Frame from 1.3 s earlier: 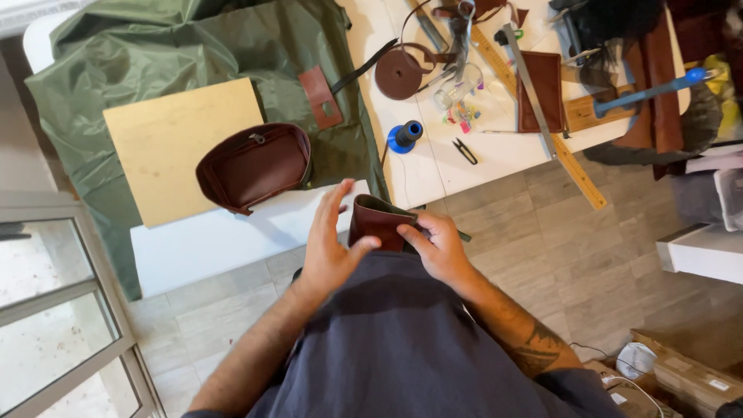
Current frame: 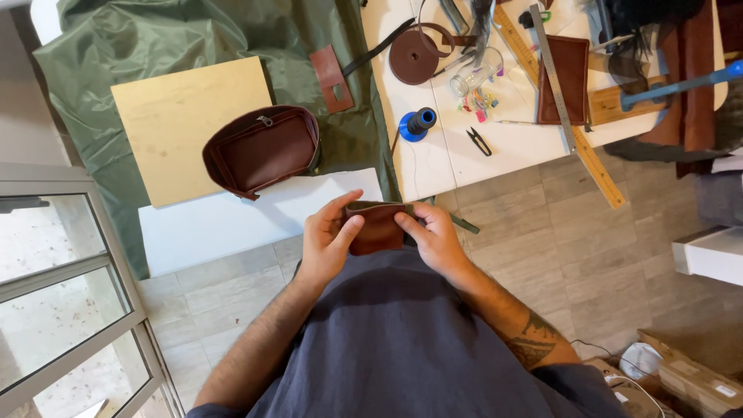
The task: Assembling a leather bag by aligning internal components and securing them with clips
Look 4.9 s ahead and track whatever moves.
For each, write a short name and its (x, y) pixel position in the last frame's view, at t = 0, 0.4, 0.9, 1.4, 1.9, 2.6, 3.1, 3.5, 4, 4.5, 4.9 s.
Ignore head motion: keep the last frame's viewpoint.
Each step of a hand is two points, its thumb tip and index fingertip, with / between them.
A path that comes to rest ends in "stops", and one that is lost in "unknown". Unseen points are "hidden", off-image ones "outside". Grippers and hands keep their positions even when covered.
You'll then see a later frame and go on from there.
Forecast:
small brown leather piece with green edge: (376, 228) (371, 223) (367, 215) (363, 211) (361, 208) (359, 202) (370, 210) (368, 213) (361, 214) (358, 214) (356, 218)
left hand: (359, 216)/(360, 193) (341, 206)/(346, 195) (359, 208)/(350, 218) (338, 190)/(339, 197) (329, 189)/(336, 198) (324, 191)/(331, 195) (355, 197)/(359, 185) (355, 191)/(357, 189) (337, 195)/(342, 195) (334, 199)/(339, 195) (333, 199)/(338, 200)
right hand: (394, 210)/(391, 217) (388, 208)/(385, 219) (390, 198)/(385, 210) (377, 207)/(379, 214) (379, 223)/(390, 229) (386, 211)/(383, 217) (397, 214)/(397, 223) (391, 217)/(389, 223) (383, 215)/(384, 220) stops

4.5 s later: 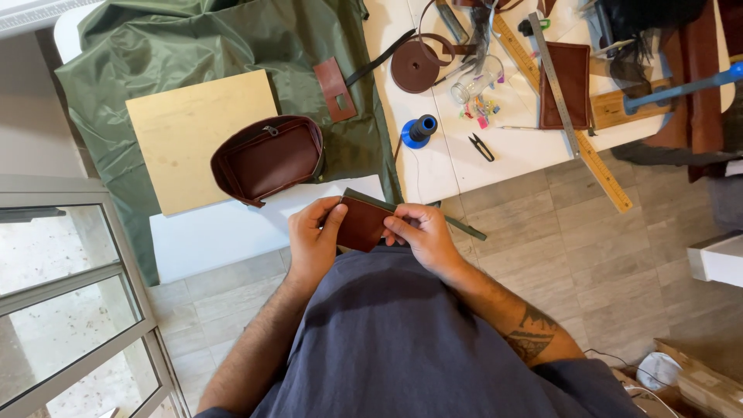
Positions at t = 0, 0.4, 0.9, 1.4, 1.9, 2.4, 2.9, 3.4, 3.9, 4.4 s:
small brown leather piece with green edge: (363, 221) (361, 224) (362, 228) (342, 232) (328, 243) (346, 263) (347, 356) outside outside outside
left hand: (340, 205)/(345, 201) (339, 205)/(343, 207) (339, 210)/(346, 212) (323, 215)/(324, 215) (309, 227)/(311, 228) (321, 259)/(325, 257) (327, 382)/(331, 370) outside outside outside
right hand: (385, 220)/(388, 228) (383, 222)/(387, 229) (383, 227)/(387, 233) (422, 234)/(420, 234) (467, 287)/(468, 294) (417, 208)/(414, 207) (342, 334)/(358, 329) outside outside outside

